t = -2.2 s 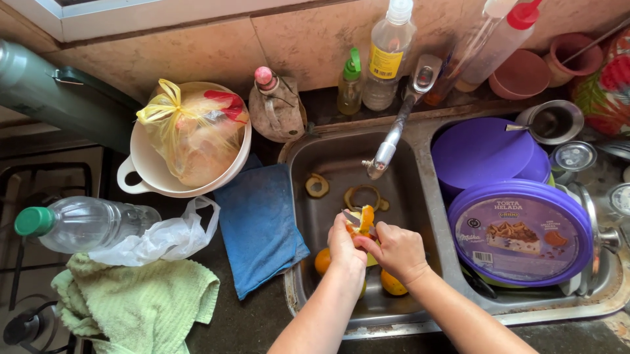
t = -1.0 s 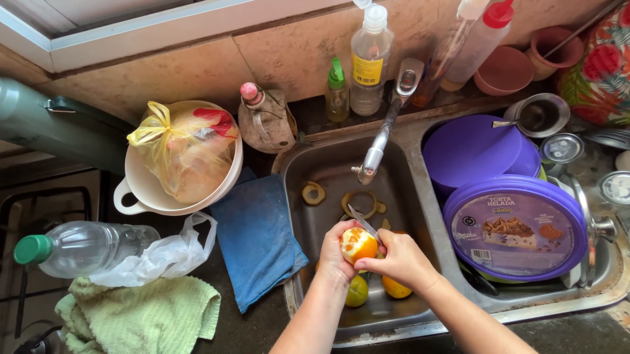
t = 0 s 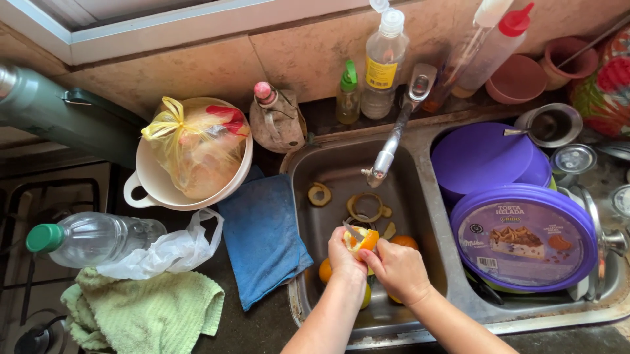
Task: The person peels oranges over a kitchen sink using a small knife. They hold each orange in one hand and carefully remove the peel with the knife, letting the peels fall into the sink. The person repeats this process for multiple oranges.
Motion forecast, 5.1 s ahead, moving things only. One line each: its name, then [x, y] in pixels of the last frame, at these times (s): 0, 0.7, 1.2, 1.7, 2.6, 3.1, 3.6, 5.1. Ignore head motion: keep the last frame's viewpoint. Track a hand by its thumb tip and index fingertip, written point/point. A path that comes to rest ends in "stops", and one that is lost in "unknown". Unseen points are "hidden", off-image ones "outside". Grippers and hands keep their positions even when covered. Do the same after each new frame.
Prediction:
small kitchen knife: [358, 236] [352, 248] [367, 233] [369, 224] [363, 232] [355, 241] [354, 266] [375, 223]
mostly peeled orange: [359, 242] [355, 241] [346, 231] [363, 245] [362, 245] [357, 240] [346, 231] [367, 238]
left hand: [349, 228]/[351, 233] [339, 227]/[347, 237] [331, 212]/[344, 220] [360, 223]/[363, 229] [359, 226]/[365, 228] [345, 231]/[349, 236] [332, 220]/[342, 222] [358, 219]/[362, 228]
right hand: [362, 253]/[383, 261] [358, 259]/[376, 253] [362, 241]/[361, 250] [359, 265]/[389, 250] [360, 258]/[387, 256] [359, 253]/[382, 256] [356, 275]/[379, 273] [364, 249]/[394, 253]

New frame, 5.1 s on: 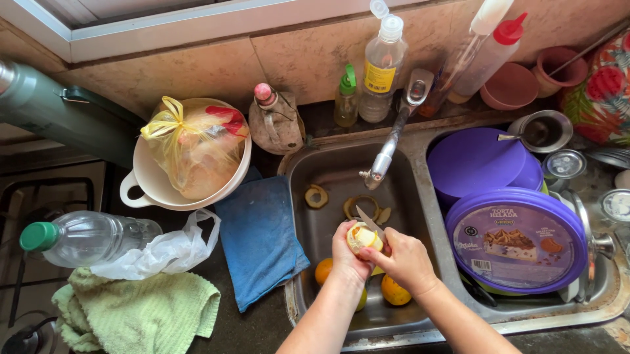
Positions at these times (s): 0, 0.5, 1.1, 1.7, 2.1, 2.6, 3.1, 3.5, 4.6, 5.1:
small kitchen knife: [372, 224] [363, 236] [386, 237] [447, 84] [405, 94] [365, 238] [389, 260] hidden hidden [444, 156]
mostly peeled orange: [364, 239] [362, 240] [347, 227] [368, 195] [371, 198] [369, 247] [399, 279] outside hidden hidden
greenish-yellow orange: [358, 298] [358, 298] [358, 298] [358, 298] [358, 298] [358, 298] [358, 301] [355, 295] [367, 248] [351, 236]
left hand: [355, 220]/[359, 229] [350, 224]/[354, 232] [334, 209]/[350, 215] [358, 174]/[368, 184] [365, 178]/[371, 186] [371, 220]/[378, 225] [359, 302]/[365, 282] [348, 308]/[352, 275] [346, 222]/[368, 224] [340, 210]/[351, 213]
right hand: [362, 250]/[391, 254] [365, 251]/[389, 256] [383, 265]/[407, 257] [417, 96]/[419, 87] [411, 110]/[410, 99] [366, 268]/[368, 229] [392, 298]/[399, 263] outside [594, 316]/[580, 291] [427, 158]/[426, 157]

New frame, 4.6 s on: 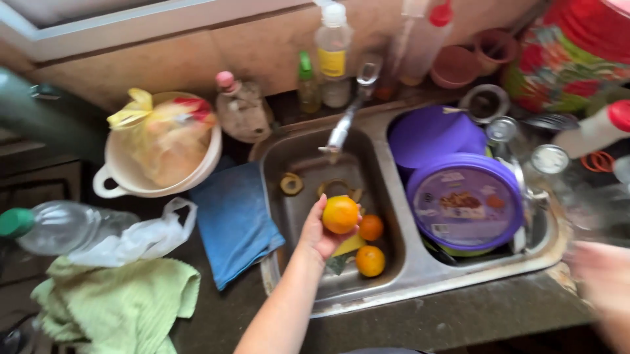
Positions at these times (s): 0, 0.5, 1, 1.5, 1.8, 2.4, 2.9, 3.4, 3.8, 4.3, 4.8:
small kitchen knife: hidden [406, 130] hidden hidden hidden [362, 184] [365, 136] [369, 82] [352, 208] [347, 211] [342, 209]
greenish-yellow orange: [341, 214] [329, 205] [340, 174] [329, 176] [331, 173] [337, 184] [333, 192] [322, 213] [327, 223] [337, 235] [337, 231]
chrome faucet lever: [368, 71] [368, 71] [368, 71] [368, 71] [368, 71] [368, 71] [368, 71] [384, 68] stops
left hand: [323, 194]/[344, 198] [317, 183]/[328, 188] [324, 155]/[336, 168] [321, 158]/[328, 168] [319, 158]/[324, 164] [326, 171]/[337, 177] [317, 174]/[334, 182] [310, 195]/[327, 196] [312, 201]/[326, 207] [322, 200]/[338, 219] [336, 209]/[336, 215]
right hand: [532, 261]/[521, 240] [391, 131]/[391, 131] [356, 152]/[358, 149] [333, 164]/[331, 157] [340, 168]/[337, 173] [343, 178]/[349, 169] [371, 160]/[364, 157] [378, 90]/[377, 77] [363, 221]/[362, 228] [341, 248]/[365, 238] [336, 248]/[361, 229]

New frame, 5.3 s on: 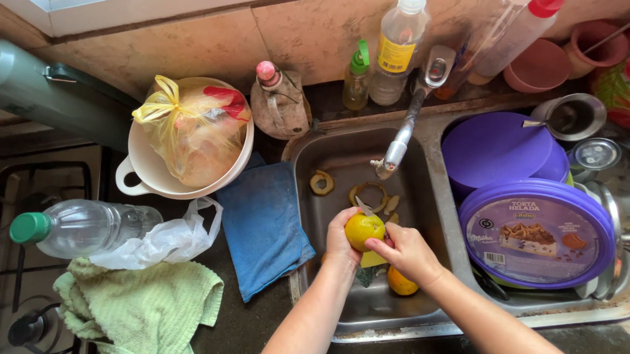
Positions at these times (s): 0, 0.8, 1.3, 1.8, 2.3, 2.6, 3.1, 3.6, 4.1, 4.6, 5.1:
small kitchen knife: [368, 211] [358, 211] [360, 223] [357, 211] [361, 202] [359, 215] [362, 210] [355, 214] [370, 217] [362, 216] [359, 225]
left hand: [359, 208]/[361, 211] [355, 202]/[361, 204] [358, 209]/[365, 211] [348, 213]/[355, 214] [346, 220]/[346, 214] [353, 225]/[342, 213] [353, 204]/[364, 213] [334, 215]/[348, 214] [348, 201]/[368, 210] [328, 209]/[348, 214] [326, 212]/[351, 212]
right hand: [367, 242]/[388, 248] [364, 233]/[386, 241] [374, 228]/[378, 245] [368, 237]/[387, 254] [363, 234]/[383, 246] [365, 231]/[379, 248] [361, 245]/[387, 250] [360, 239]/[380, 251] [376, 233]/[389, 246] [365, 237]/[390, 252] [373, 233]/[381, 246]

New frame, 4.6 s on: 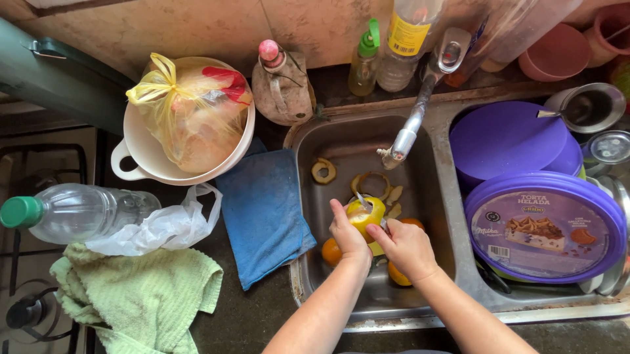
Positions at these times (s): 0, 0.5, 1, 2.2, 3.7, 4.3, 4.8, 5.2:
left hand: [331, 198]/[351, 204] [329, 201]/[355, 202] [328, 196]/[345, 210] [337, 183]/[353, 204] [331, 196]/[357, 204] [342, 190]/[365, 205] [324, 196]/[352, 204] [333, 194]/[347, 201]
right hand: [368, 227]/[393, 243] [376, 224]/[384, 237] [361, 233]/[389, 244] [369, 233]/[395, 248] [378, 221]/[386, 235] [369, 225]/[392, 241] [360, 232]/[381, 233] [368, 224]/[380, 228]

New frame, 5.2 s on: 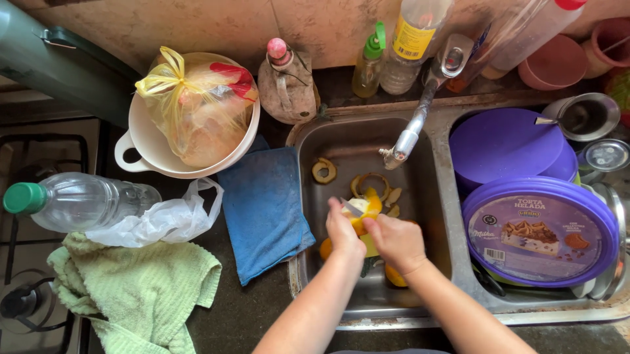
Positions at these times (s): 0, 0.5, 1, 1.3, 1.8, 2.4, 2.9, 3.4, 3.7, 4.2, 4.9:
small kitchen knife: [353, 209] [369, 200] [358, 210] [355, 209] [356, 210] [364, 201] [364, 198] [362, 206] [356, 206] [355, 209] [374, 187]
greenish-yellow orange: [360, 215] [367, 224] [362, 220] [359, 218] [361, 214] [363, 221] [364, 220] [363, 222] [361, 218] [361, 212] [351, 207]
left hand: [333, 195]/[346, 202] [363, 195]/[371, 205] [354, 199]/[358, 205] [352, 199]/[357, 204] [340, 191]/[351, 201] [359, 198]/[359, 203] [359, 201]/[360, 202] [356, 202]/[355, 205] [351, 202]/[349, 206] [350, 193]/[353, 198] [341, 185]/[349, 187]
right hand: [366, 225]/[379, 230] [367, 230]/[387, 239] [365, 229]/[385, 239] [357, 236]/[381, 234] [370, 219]/[381, 231] [363, 227]/[388, 241] [354, 234]/[384, 232] [357, 234]/[384, 240] [357, 231]/[381, 239] [364, 223]/[382, 236] [371, 213]/[387, 223]

